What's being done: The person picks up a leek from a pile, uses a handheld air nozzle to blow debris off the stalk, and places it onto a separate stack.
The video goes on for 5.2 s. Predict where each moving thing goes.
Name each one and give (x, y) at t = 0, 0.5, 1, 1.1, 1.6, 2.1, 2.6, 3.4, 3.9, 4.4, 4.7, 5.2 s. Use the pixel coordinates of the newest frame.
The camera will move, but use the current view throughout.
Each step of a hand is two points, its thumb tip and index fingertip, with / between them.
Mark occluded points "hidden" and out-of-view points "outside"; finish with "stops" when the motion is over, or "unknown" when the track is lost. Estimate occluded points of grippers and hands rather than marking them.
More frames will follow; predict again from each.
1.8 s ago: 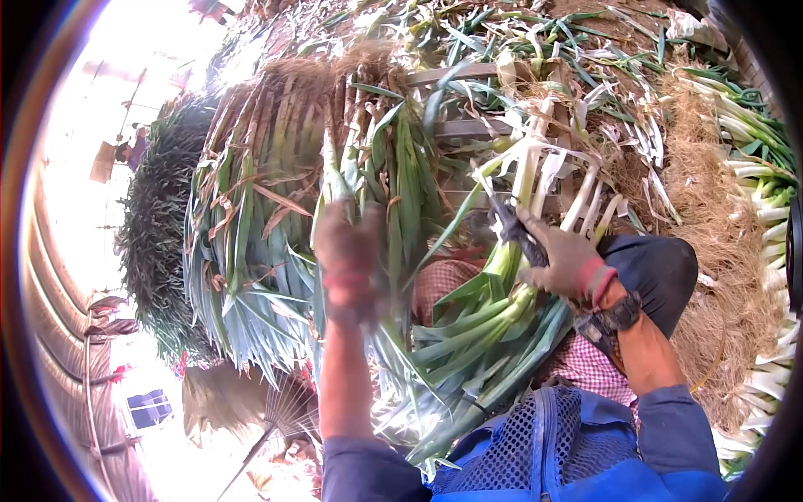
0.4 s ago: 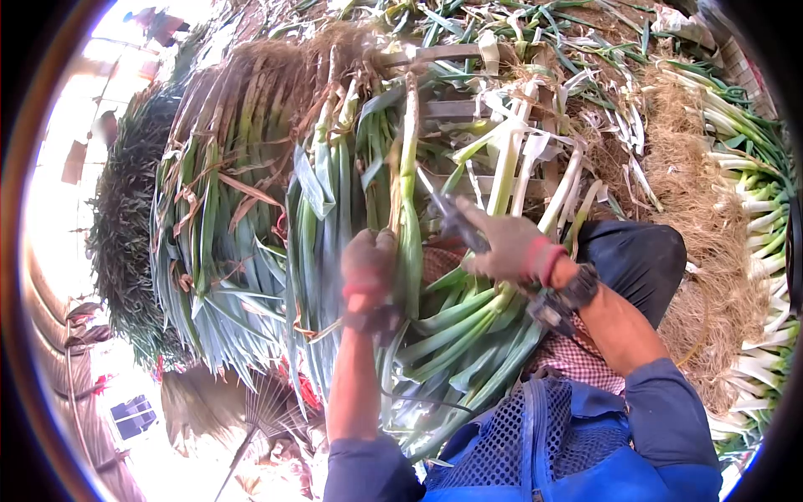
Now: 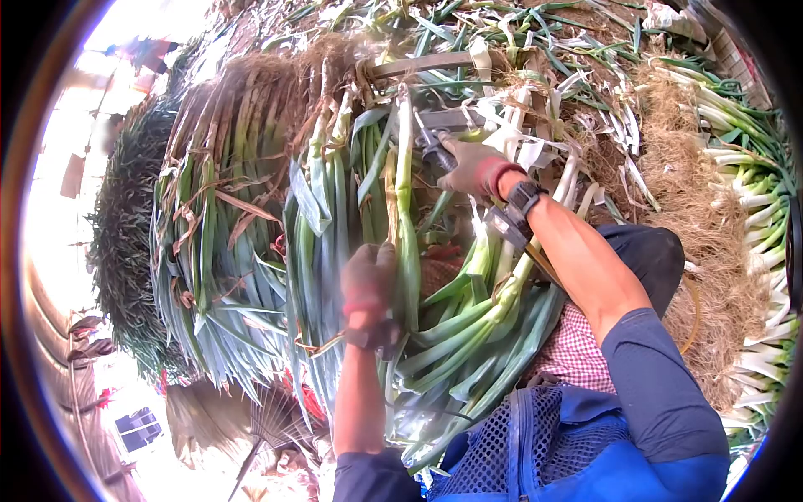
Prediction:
black air nozzle with metal tip: (435, 152) (464, 223) (483, 242) (494, 232) (489, 238) (497, 218) (456, 161) (529, 261) (512, 212) (480, 183) (443, 226) (428, 230)
long leek with green leaves: (405, 238) (397, 233) (397, 238) (397, 238) (410, 256) (452, 246) (449, 248) (471, 271) (524, 286) (493, 267) stops
long leek with green leaves: (336, 182) (336, 182) (336, 182) (336, 182) (336, 182) (336, 182) (336, 182) (336, 182) (336, 182) (336, 182) (336, 182) (373, 225)
withered brown leek leaf: (390, 201) (385, 195) (347, 141) (318, 119) hidden hidden hidden hidden hidden hidden hidden hidden
left hand: (388, 241)/(384, 254) (385, 206)/(380, 217) (321, 116)/(344, 121) (339, 126)/(352, 137) (424, 235)/(407, 238) (456, 240)/(452, 237) (454, 238)/(429, 230) (482, 276)/(463, 265) (527, 324)/(508, 311) (401, 229)/(389, 212) (339, 208)/(305, 200) (395, 237)/(364, 235)
right hand: (444, 186)/(447, 136) (482, 270)/(477, 202) (499, 297)/(494, 230) (501, 288)/(502, 221) (502, 299)/(501, 223) (507, 265)/(506, 196) (464, 196)/(463, 141) (537, 319)/(542, 239) (517, 257)/(513, 185) (486, 230)/(489, 162) (470, 282)/(455, 206) (459, 293)/(444, 215)

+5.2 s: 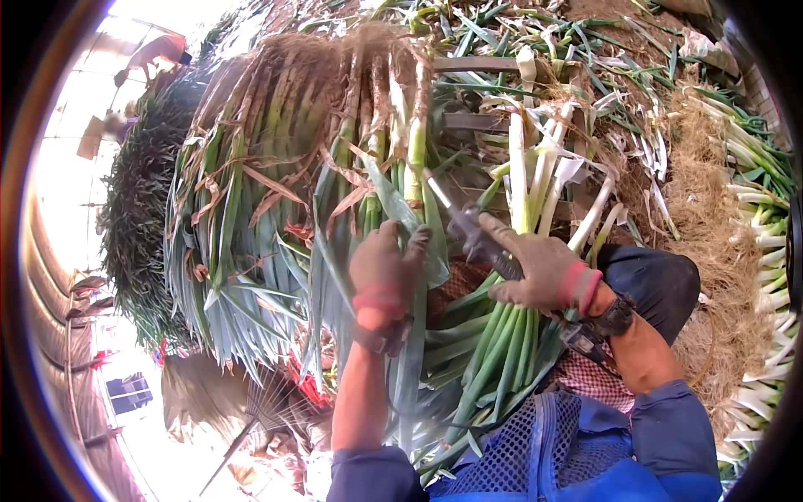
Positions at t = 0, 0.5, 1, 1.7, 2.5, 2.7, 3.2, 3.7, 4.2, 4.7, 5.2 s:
black air nozzle with metal tip: (469, 232) (472, 207) (465, 131) (524, 261) (523, 280) (503, 244) (502, 214) (504, 234) (477, 243) (428, 170) (419, 159)
long leek with green leaves: (412, 220) (423, 223) (429, 209) (455, 230) (431, 227) (432, 227) (453, 270) (472, 297) stops
thick leek with green leaves: hidden hidden hidden (446, 179) (446, 179) (446, 179) (446, 179) (412, 173) (418, 244) (406, 230) (403, 226)
left hand: (433, 234)/(399, 228) (439, 225)/(405, 220) (436, 224)/(408, 221) (467, 237)/(437, 228) (453, 204)/(428, 187) (447, 226)/(425, 202) (480, 268)/(467, 253) (412, 188)/(383, 167) (414, 300)/(388, 268) (413, 262)/(392, 233) (414, 249)/(395, 232)
right hand: (494, 298)/(486, 219) (483, 254)/(488, 189) (469, 163)/(474, 116) (535, 314)/(533, 237) (538, 329)/(536, 250) (520, 290)/(519, 216) (510, 257)/(511, 189) (523, 293)/(520, 214) (492, 300)/(482, 222) (444, 203)/(440, 149) (438, 191)/(432, 143)

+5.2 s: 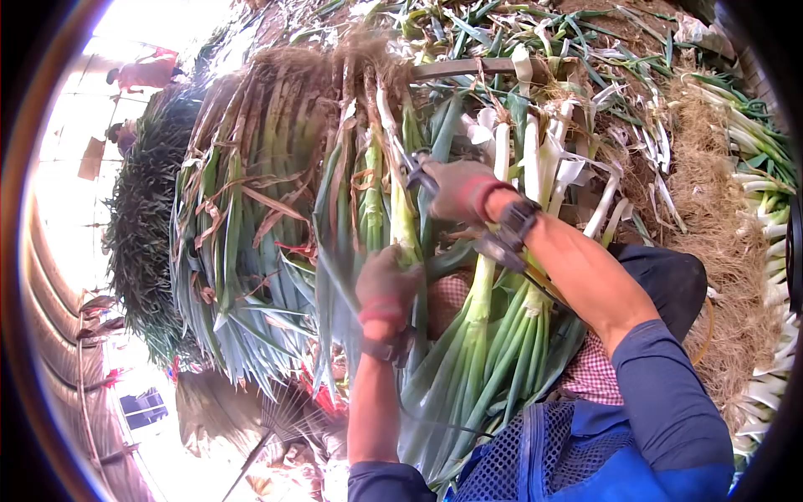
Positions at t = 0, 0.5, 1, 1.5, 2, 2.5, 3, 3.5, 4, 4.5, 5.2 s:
black air nozzle with metal tip: (418, 173) (407, 168) (447, 201) (483, 276) (488, 304) (500, 317) (466, 232) (458, 214) (534, 291) (519, 292) (481, 216)
thick leek with green leaves: (404, 248) (403, 245) (406, 244) (414, 266) (413, 276) (425, 278) (424, 265) (418, 259) (449, 263) (441, 258) (429, 221)
left hand: (418, 264)/(398, 247) (427, 261)/(405, 257) (422, 248)/(396, 243) (421, 256)/(398, 255) (416, 268)/(398, 262) (428, 269)/(407, 268) (442, 263)/(411, 256) (428, 263)/(413, 253) (454, 254)/(449, 227) (441, 250)/(444, 253) (407, 217)/(410, 222)
right hand: (438, 206)/(429, 155) (432, 191)/(417, 150) (457, 234)/(455, 173) (504, 328)/(492, 253) (511, 356)/(494, 276) (528, 368)/(508, 285) (483, 277)/(474, 206) (478, 251)/(464, 185) (558, 346)/(547, 257) (541, 347)/(527, 270) (500, 261)/(495, 198)

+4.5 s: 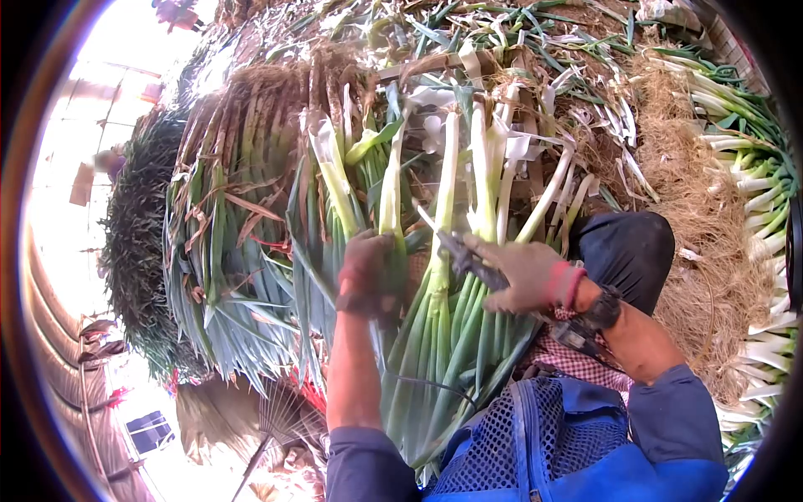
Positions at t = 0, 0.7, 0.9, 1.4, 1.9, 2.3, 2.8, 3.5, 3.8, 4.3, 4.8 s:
black air nozzle with metal tip: (462, 256) (426, 194) (443, 208) (453, 207) (466, 159) (469, 167) (420, 162) (407, 164) (388, 117) (440, 171) (462, 191)
thick leek with green leaves: (389, 232) (378, 202) (378, 202) (390, 201) (452, 264) (466, 286) stops
slim curved leek: hidden hidden hidden hidden (374, 174) (374, 174) (370, 169) (376, 173) (377, 161) (421, 211) (418, 221)
loose leek leaf with pale sheath: hidden (363, 207) (295, 115) hidden hidden hidden hidden hidden hidden hidden hidden
narrow green leek leaf with pale end: hidden hidden hidden hidden (439, 227) (310, 108) (345, 83) hidden hidden hidden hidden
left hand: (394, 230)/(398, 232) (362, 203)/(366, 208) (300, 93)/(302, 103) (391, 202)/(381, 186) (452, 302)/(455, 300) (326, 100)/(318, 107) (375, 167)/(363, 160) (392, 190)/(372, 172) (401, 168)/(379, 163) (438, 211)/(420, 209) (418, 218)/(417, 217)
right hand: (490, 307)/(469, 236) (445, 232)/(439, 177) (457, 250)/(451, 186) (468, 254)/(460, 185) (477, 203)/(477, 137) (470, 207)/(477, 145) (444, 202)/(436, 147) (438, 181)/(419, 147) (406, 131)/(396, 104) (472, 189)/(445, 158) (490, 222)/(469, 173)

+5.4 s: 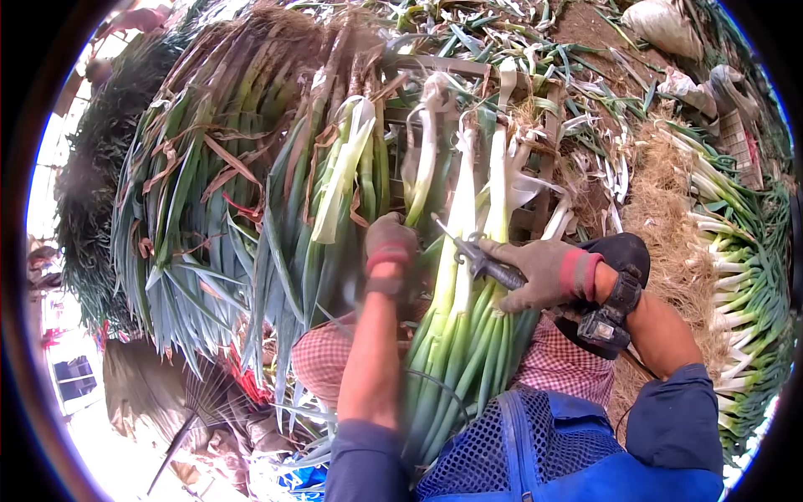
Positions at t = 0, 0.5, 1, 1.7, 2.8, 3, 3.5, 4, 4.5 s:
black air nozzle with metal tip: (479, 260) (474, 205) (432, 194) (399, 111) (438, 200) (445, 226) (428, 137) (472, 193) (459, 205)
slim curved leek: (409, 226) (422, 206) (436, 217) stops
leek with long white stalk: hidden (391, 182) (377, 185) (375, 177) (392, 202) (396, 206) (404, 205) (502, 247) (492, 245)
left hand: (409, 224)/(406, 224) (442, 201)/(428, 202) (371, 174)/(368, 168) (381, 179)/(361, 173) (409, 199)/(390, 189) (412, 203)/(392, 191) (419, 206)/(404, 192) (489, 246)/(483, 226) (398, 173)/(366, 156)
right hand: (505, 297)/(486, 230) (496, 247)/(485, 182) (458, 234)/(442, 168) (409, 143)/(409, 102) (464, 240)/(446, 184) (470, 261)/(450, 203) (442, 173)/(437, 125) (496, 234)/(485, 168) (481, 247)/(470, 185)

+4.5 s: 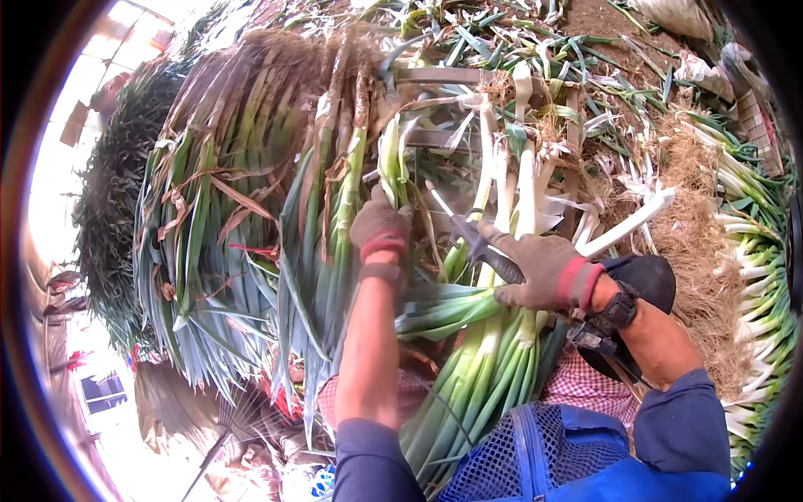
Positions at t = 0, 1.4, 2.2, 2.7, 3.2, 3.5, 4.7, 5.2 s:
black air nozzle with metal tip: (478, 246) (459, 223) (438, 210) (422, 152) (493, 238) (495, 270) (384, 178) (399, 182)
slim leek with white stalk: hidden (406, 210) (406, 200) (411, 222) (410, 240) (414, 245) (443, 244) (443, 244)
leek with blue-green leaves: (343, 223) (343, 223) (343, 223) (343, 223) (343, 223) (343, 223) (353, 217) (364, 215)
left hand: (415, 205)/(379, 188) (397, 188)/(392, 182) (418, 187)/(398, 185) (418, 216)/(401, 203) (421, 243)/(404, 226) (423, 247)/(407, 228) (364, 219)/(340, 203) (373, 221)/(346, 213)
right hand: (502, 291)/(489, 222) (480, 261)/(469, 192) (457, 246)/(444, 188) (443, 181)/(429, 137) (521, 287)/(498, 219) (523, 311)/(503, 241) (394, 215)/(398, 161) (406, 218)/(407, 159)

